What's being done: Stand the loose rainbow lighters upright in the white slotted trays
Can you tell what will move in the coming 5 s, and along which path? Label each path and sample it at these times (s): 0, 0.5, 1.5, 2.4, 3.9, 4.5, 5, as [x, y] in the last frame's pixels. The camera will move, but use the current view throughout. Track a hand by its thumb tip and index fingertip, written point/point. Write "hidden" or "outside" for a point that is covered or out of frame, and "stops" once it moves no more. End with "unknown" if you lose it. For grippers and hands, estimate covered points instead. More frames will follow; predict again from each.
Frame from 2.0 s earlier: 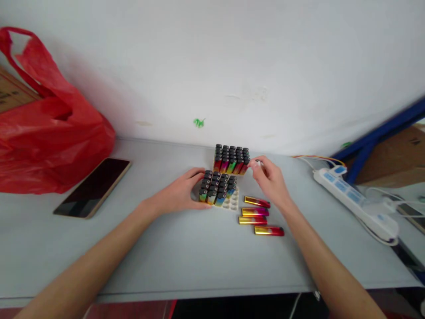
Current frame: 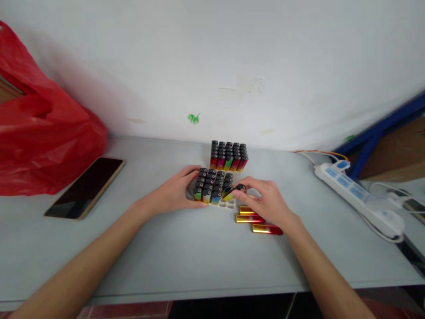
red and gold lighter: hidden hidden [253, 198] [267, 174] [238, 194] [228, 192] [226, 197]
right hand: [231, 191]/[233, 194] [224, 197]/[236, 203] [260, 201]/[260, 196] [270, 161]/[264, 167] [235, 190]/[244, 202] [223, 200]/[234, 206] [261, 212]/[258, 202]

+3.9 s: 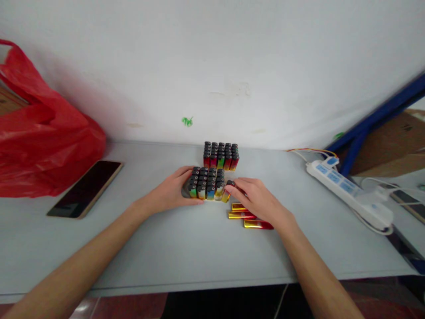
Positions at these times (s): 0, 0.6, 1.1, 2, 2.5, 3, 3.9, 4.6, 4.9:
red and gold lighter: [228, 191] [220, 190] [218, 195] stops
purple and gold lighter: [241, 207] [241, 207] [244, 205] [246, 174] [250, 175] [250, 174] [231, 177] [227, 177] [227, 177]
red and gold lighter: [242, 215] [242, 215] [242, 215] [242, 215] [242, 215] [242, 215] [242, 215] [238, 209] [238, 197]
right hand: [225, 187]/[235, 199] [215, 197]/[227, 203] [253, 209]/[251, 200] [240, 168]/[239, 171] [235, 171]/[248, 186] [238, 172]/[249, 185] [225, 178]/[228, 183] [241, 209]/[241, 206] [240, 195]/[240, 193]

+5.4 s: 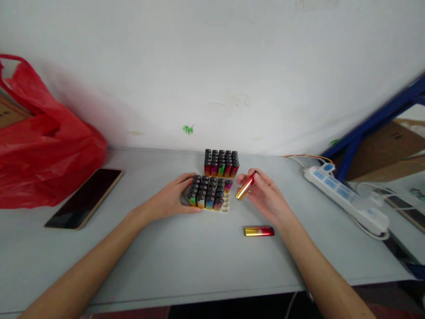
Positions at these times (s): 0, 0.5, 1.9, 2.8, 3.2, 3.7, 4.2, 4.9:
red and gold lighter: [246, 185] [249, 182] [245, 186] [229, 186] stops
red and gold lighter: [259, 231] [259, 231] [259, 231] [259, 231] [263, 233] [257, 167] [250, 179] [251, 180]
right hand: [253, 174]/[247, 178] [238, 178]/[244, 192] [236, 184]/[238, 191] [234, 195]/[236, 201] [274, 242]/[271, 233] [252, 162]/[250, 163] [238, 173]/[248, 188] [240, 175]/[250, 188]

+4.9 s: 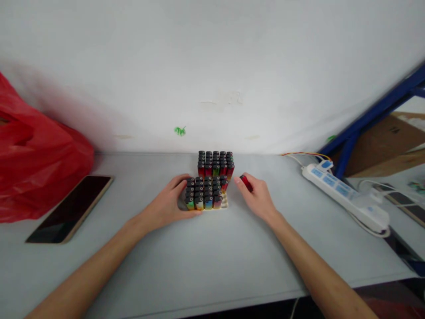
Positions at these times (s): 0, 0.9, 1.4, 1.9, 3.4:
red and gold lighter: [246, 183] [244, 189] [236, 195] [229, 192] [228, 184]
white slotted tray partly filled with lighters: [207, 193] [206, 194] [206, 195] [206, 194] [212, 185]
left hand: [199, 212]/[195, 186] [199, 212]/[195, 185] [200, 213]/[196, 186] [199, 214]/[196, 187] [202, 200]/[199, 173]
right hand: [235, 178]/[246, 191] [232, 187]/[246, 197] [233, 189]/[243, 201] [227, 195]/[225, 197] [222, 202]/[230, 190]

